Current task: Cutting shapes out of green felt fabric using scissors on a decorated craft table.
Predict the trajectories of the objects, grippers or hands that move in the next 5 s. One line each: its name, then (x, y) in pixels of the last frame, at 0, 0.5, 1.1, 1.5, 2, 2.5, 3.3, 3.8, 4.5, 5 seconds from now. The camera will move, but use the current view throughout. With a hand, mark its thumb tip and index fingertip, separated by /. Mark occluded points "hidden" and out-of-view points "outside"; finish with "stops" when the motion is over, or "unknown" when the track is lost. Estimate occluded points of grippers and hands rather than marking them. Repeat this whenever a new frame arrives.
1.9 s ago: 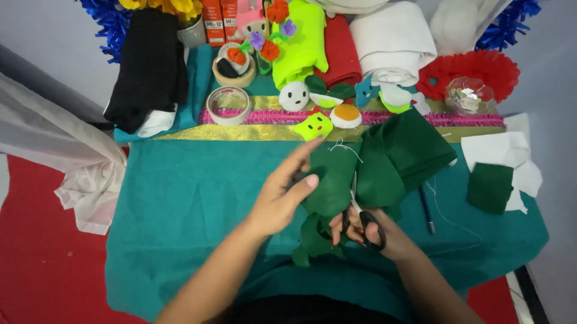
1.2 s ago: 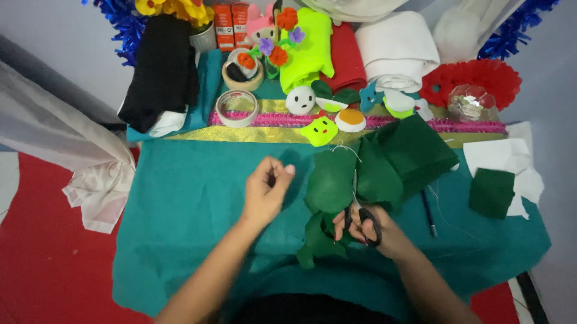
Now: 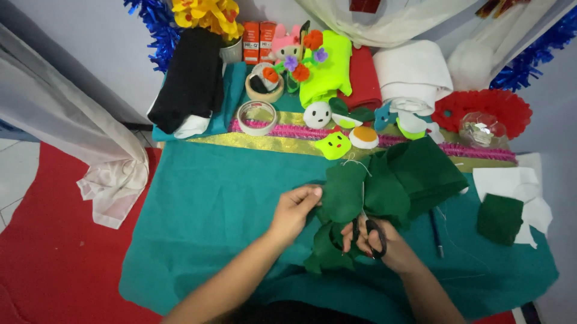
black-handled scissors: (364, 223) (365, 223) (364, 221) (364, 216) (359, 214) (358, 214) (354, 217) (351, 218) (352, 224) (356, 229)
left hand: (319, 192)/(324, 197) (282, 130)/(288, 139) (349, 211)/(353, 186) (347, 200)/(344, 181) (343, 190)/(338, 180) (336, 191)/(346, 178) (335, 187)/(333, 173) (342, 193)/(339, 176) stops
right hand: (369, 230)/(342, 234) (370, 229)/(344, 234) (371, 225)/(345, 234) (364, 210)/(367, 239) (361, 210)/(340, 232) (378, 205)/(337, 239) (367, 213)/(334, 241) (360, 213)/(330, 239) (361, 225)/(331, 242) (373, 237)/(328, 246)

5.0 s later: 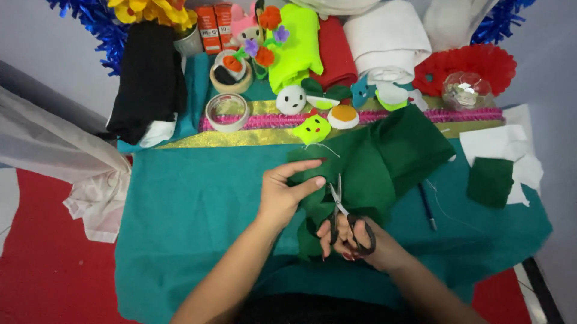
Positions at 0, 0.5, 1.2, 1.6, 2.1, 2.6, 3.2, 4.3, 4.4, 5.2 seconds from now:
black-handled scissors: (344, 214) (350, 213) (345, 222) (337, 220) (345, 216) (355, 232) (356, 222) (348, 199) (353, 201) (354, 200)
large dark green felt sheet: (368, 171) (374, 162) (373, 165) (369, 168) (371, 167) (374, 169) (377, 172) (371, 166) (373, 164) (380, 163)
left hand: (324, 180)/(320, 163) (335, 185)/(330, 159) (330, 188)/(320, 139) (311, 170)/(310, 132) (320, 177)/(310, 133) (327, 190)/(319, 134) (316, 181)/(316, 138) (328, 168)/(327, 153) (328, 169)/(329, 149) (336, 179)/(328, 129)
right hand: (361, 221)/(318, 234) (359, 224)/(325, 231) (344, 247)/(325, 224) (328, 239)/(322, 228) (361, 221)/(321, 237) (381, 258)/(324, 247) (378, 239)/(325, 237) (370, 189)/(324, 223) (371, 193)/(329, 228) (374, 203)/(325, 223)

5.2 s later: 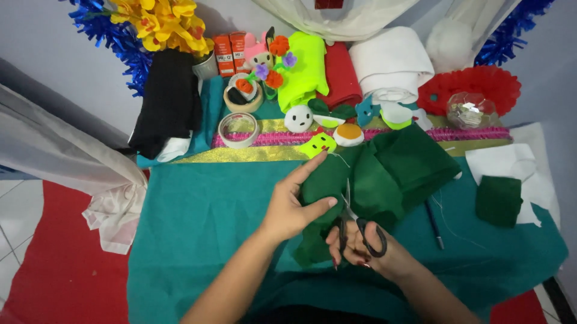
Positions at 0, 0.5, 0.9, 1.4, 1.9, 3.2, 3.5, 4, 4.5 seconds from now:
black-handled scissors: (353, 220) (353, 219) (353, 217) (351, 216) (350, 212) (354, 207) (349, 205) stops
left hand: (334, 198)/(326, 152) (336, 205)/(324, 157) (334, 209)/(324, 157) (332, 202)/(324, 158) (332, 201)/(325, 150) (320, 187)/(303, 145) (324, 181)/(324, 177) (325, 183)/(316, 170) (331, 187)/(330, 180)
right hand: (372, 221)/(327, 242) (361, 226)/(324, 235) (355, 225)/(330, 234) (352, 230)/(338, 240) (349, 230)/(345, 242) (351, 225)/(346, 233) (345, 221)/(337, 229) (340, 219)/(333, 225) (350, 219)/(336, 224)

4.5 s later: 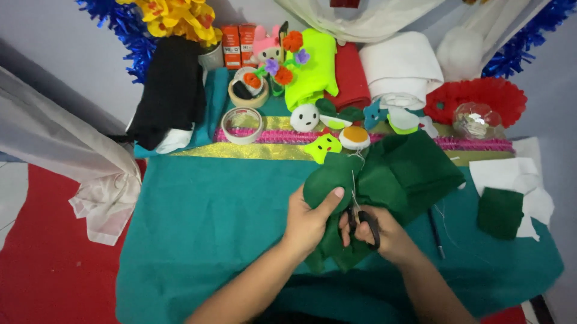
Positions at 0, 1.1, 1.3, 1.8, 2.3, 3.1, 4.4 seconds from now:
black-handled scissors: (356, 211) (355, 207) (359, 204) (360, 203) (361, 202) (356, 201) (368, 190)
left hand: (339, 191)/(337, 183) (339, 186)/(331, 181) (342, 183)/(333, 175) (343, 186)/(333, 175) (341, 186)/(331, 175) (331, 179)/(330, 175) (311, 166)/(316, 166)
right hand: (357, 225)/(340, 229) (349, 228)/(348, 232) (353, 220)/(352, 230) (355, 221)/(351, 226) (359, 216)/(353, 227) (352, 219)/(348, 224) (364, 207)/(361, 214)

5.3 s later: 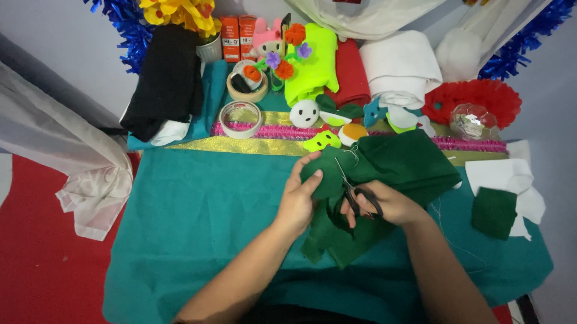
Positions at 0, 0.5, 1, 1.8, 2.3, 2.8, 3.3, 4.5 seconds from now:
left hand: (320, 173)/(320, 154) (316, 174)/(318, 152) (313, 176)/(315, 152) (313, 174)/(314, 150) (329, 179)/(328, 166) (323, 175)/(329, 192) (323, 166)/(330, 188) (322, 173)/(332, 194)
right hand: (348, 190)/(362, 217) (351, 189)/(358, 215) (344, 195)/(344, 220) (348, 199)/(346, 215) (351, 195)/(346, 210) stops

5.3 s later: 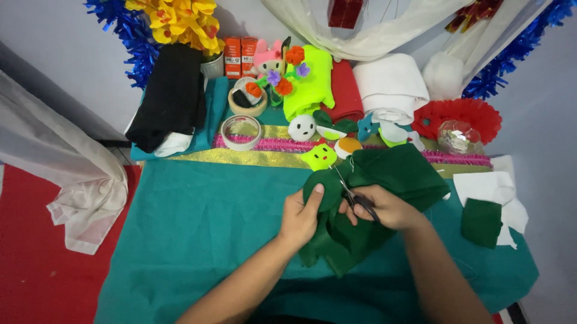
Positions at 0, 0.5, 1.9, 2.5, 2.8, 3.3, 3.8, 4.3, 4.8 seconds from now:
left hand: (319, 185)/(327, 207) (320, 179)/(330, 203) (318, 181)/(329, 202) (329, 188)/(330, 196) (324, 186)/(327, 192) stops

